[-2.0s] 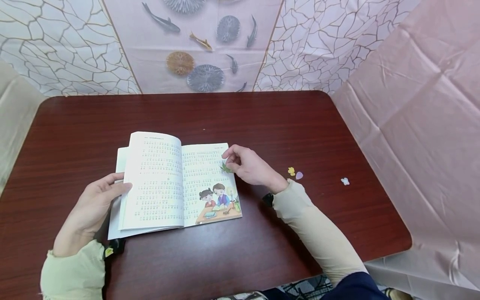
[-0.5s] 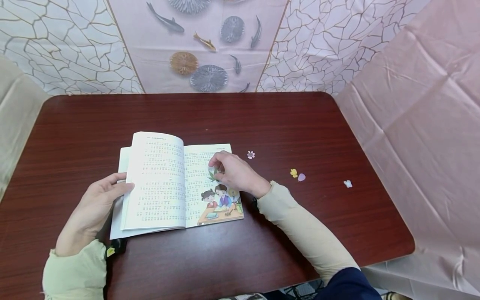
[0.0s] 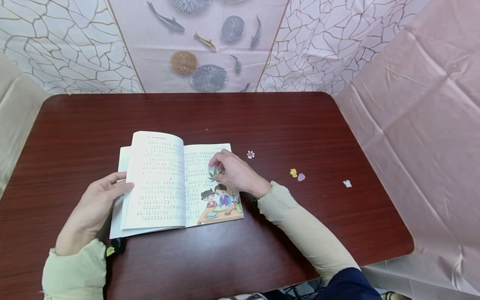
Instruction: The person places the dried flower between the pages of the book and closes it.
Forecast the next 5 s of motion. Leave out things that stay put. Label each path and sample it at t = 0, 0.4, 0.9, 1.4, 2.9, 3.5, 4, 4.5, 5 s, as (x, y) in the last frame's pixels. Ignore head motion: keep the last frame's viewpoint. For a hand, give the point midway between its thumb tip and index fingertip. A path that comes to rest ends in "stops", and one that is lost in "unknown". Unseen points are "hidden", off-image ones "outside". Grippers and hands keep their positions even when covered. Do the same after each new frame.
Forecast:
open book: (180, 185) (180, 184) (184, 181) stops
left hand: (143, 179) (144, 179) (147, 174) (150, 173) stops
right hand: (218, 172) (225, 164) (276, 150) (295, 158) (296, 152) (287, 149) (281, 148) (272, 148) (258, 151)

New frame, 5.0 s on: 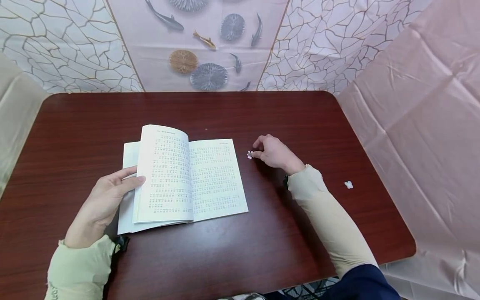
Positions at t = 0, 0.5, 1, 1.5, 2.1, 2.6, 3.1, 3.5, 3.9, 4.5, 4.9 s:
pink dried daisy: (250, 154) (250, 154) (251, 154) (251, 154) (247, 154) (241, 153) (227, 164) (224, 165) (221, 167) stops
right hand: (258, 151) (256, 154) (257, 155) (257, 155) (255, 154) (249, 154) (235, 164) (232, 165) (230, 166) (227, 166) (225, 168)

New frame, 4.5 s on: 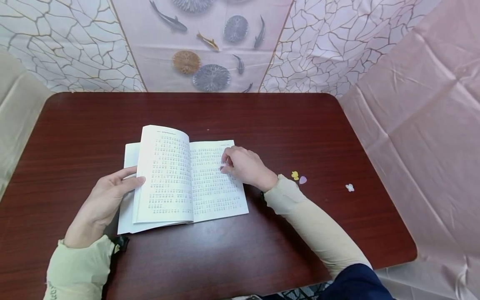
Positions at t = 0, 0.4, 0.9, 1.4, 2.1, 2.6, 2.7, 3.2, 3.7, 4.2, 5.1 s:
yellow dried flower: (295, 176) (295, 176) (295, 176) (295, 176) (295, 176) (295, 176) (295, 176) (295, 176) (295, 175) (295, 171) (282, 168)
right hand: (228, 167) (226, 169) (236, 152) (277, 145) (295, 157) (295, 157) (294, 157) (297, 158) (301, 170) (300, 174) (287, 170)

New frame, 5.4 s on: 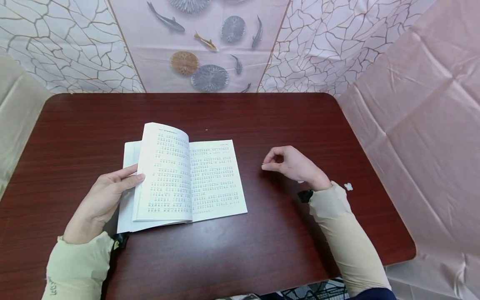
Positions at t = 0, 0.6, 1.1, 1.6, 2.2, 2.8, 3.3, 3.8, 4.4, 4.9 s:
yellow dried flower: (263, 166) (225, 169) (223, 182) (220, 179) (220, 174) (220, 174) (220, 174) (220, 174) hidden hidden
right hand: (268, 166) (231, 169) (229, 170) (230, 176) (239, 160) (273, 153) (287, 153) (289, 155) (295, 166) (318, 168)

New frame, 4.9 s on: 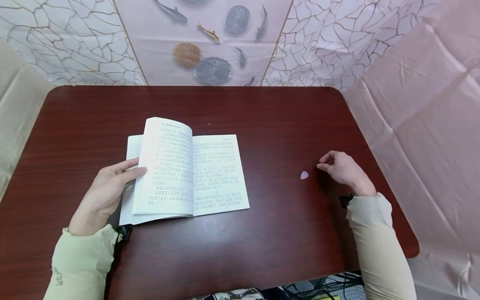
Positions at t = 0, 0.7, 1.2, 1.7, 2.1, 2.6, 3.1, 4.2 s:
pale blue dried flower: (352, 184) (352, 184) (353, 184) (354, 183) (351, 183) (343, 173) (315, 157) (244, 156)
right hand: (323, 165) (356, 178) (358, 179) (358, 179) (355, 184) (348, 174) (319, 157) (251, 156)

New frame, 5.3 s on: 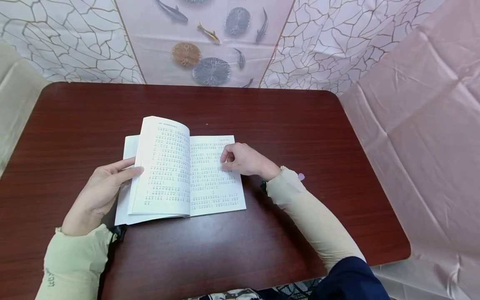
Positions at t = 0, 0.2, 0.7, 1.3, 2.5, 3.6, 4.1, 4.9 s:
right hand: (228, 164) (227, 164) (230, 161) (231, 158) (293, 155) (294, 158) (295, 158) (303, 168)

